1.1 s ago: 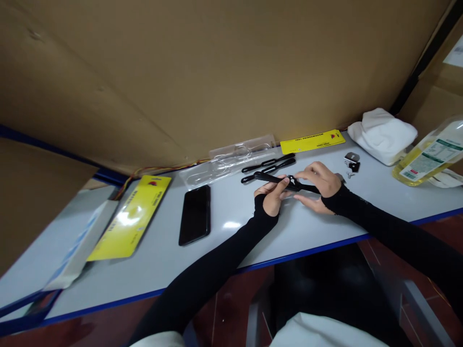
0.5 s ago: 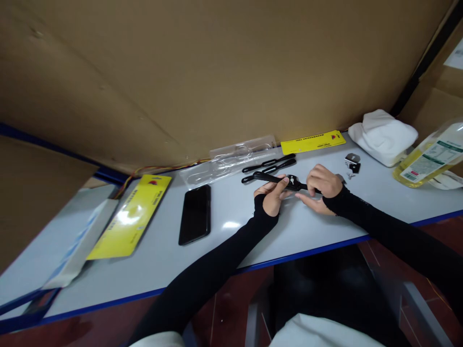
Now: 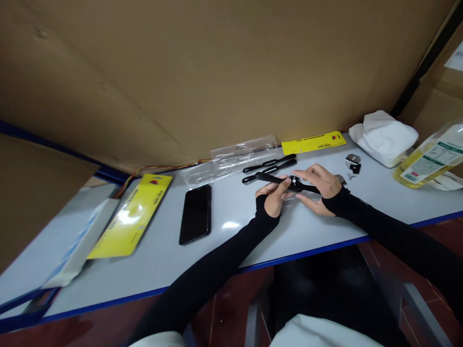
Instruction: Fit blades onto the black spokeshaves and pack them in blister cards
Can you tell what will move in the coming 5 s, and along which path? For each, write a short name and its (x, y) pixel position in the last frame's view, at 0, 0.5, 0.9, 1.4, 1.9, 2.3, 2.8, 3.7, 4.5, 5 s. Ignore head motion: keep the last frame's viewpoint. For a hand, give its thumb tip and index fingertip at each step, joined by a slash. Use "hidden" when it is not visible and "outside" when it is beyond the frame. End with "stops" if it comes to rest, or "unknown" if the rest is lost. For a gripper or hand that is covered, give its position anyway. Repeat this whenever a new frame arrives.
black spokeshave: (294, 185) (296, 185) (295, 185) (296, 186) (294, 186) (294, 185) (299, 188) (300, 190) (299, 184) (306, 174)
left hand: (292, 178)/(288, 177) (293, 178)/(288, 178) (293, 178)/(288, 178) (293, 179)/(289, 178) (291, 177)/(287, 177) (291, 178)/(286, 177) (297, 183)/(294, 183) (298, 182)/(294, 183) (296, 180)/(295, 180) (231, 150)/(221, 152)
right hand: (300, 191)/(299, 184) (302, 192)/(298, 185) (302, 192)/(299, 188) (301, 192)/(302, 189) (299, 191)/(298, 182) (301, 196)/(290, 186) (299, 187)/(301, 187) (301, 185)/(303, 185) (298, 185)/(305, 176) (304, 169)/(312, 170)

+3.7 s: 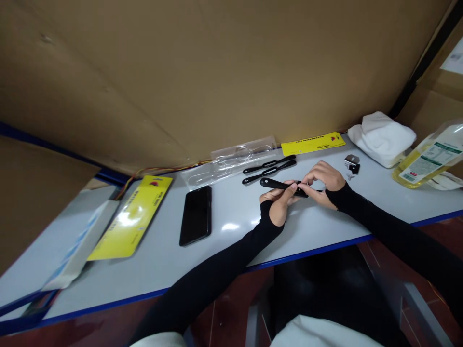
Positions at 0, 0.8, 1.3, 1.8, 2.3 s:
black spokeshave: (300, 190) (299, 185) (306, 174) (313, 170) (303, 177)
clear plastic blister shell: (212, 173) (212, 173) (204, 175) (204, 120) (301, 202)
left hand: (298, 182)/(294, 183) (296, 180)/(295, 181) (231, 151)/(221, 154) (213, 144)/(196, 147) (298, 188)/(284, 178)
right hand: (301, 185)/(303, 186) (298, 186)/(305, 177) (304, 170)/(312, 171) (311, 162)/(319, 164) (306, 184)/(305, 175)

